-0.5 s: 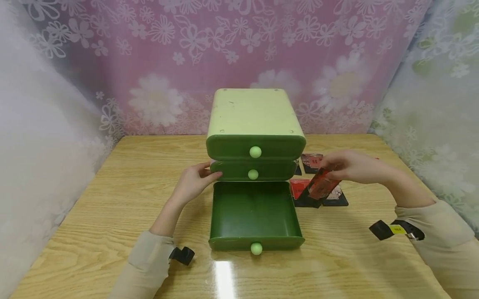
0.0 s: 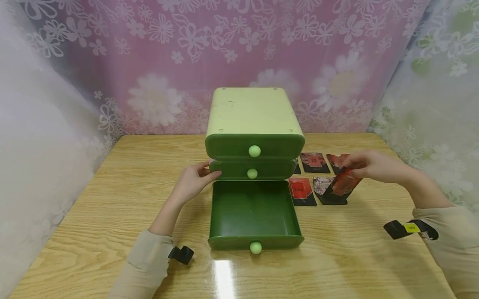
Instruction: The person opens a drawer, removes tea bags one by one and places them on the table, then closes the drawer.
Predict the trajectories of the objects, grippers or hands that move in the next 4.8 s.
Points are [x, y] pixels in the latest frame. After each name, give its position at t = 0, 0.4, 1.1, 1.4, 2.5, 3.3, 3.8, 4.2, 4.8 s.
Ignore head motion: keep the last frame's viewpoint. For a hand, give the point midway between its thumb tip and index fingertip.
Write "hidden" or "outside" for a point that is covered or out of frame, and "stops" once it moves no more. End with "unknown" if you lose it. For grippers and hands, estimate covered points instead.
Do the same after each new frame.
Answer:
red and black tea bag: [342, 185] [361, 184] hidden hidden [359, 191] stops
right hand: [348, 171] [362, 170] unknown

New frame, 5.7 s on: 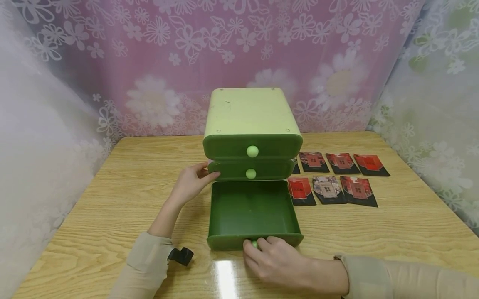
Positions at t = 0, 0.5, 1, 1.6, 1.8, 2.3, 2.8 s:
green drawer with round knob: [254, 221] [253, 215] [252, 204] [252, 195] [251, 193] [250, 187] [250, 185]
right hand: [255, 253] [255, 244] [255, 228] [255, 213] [253, 209] [252, 200] [251, 193]

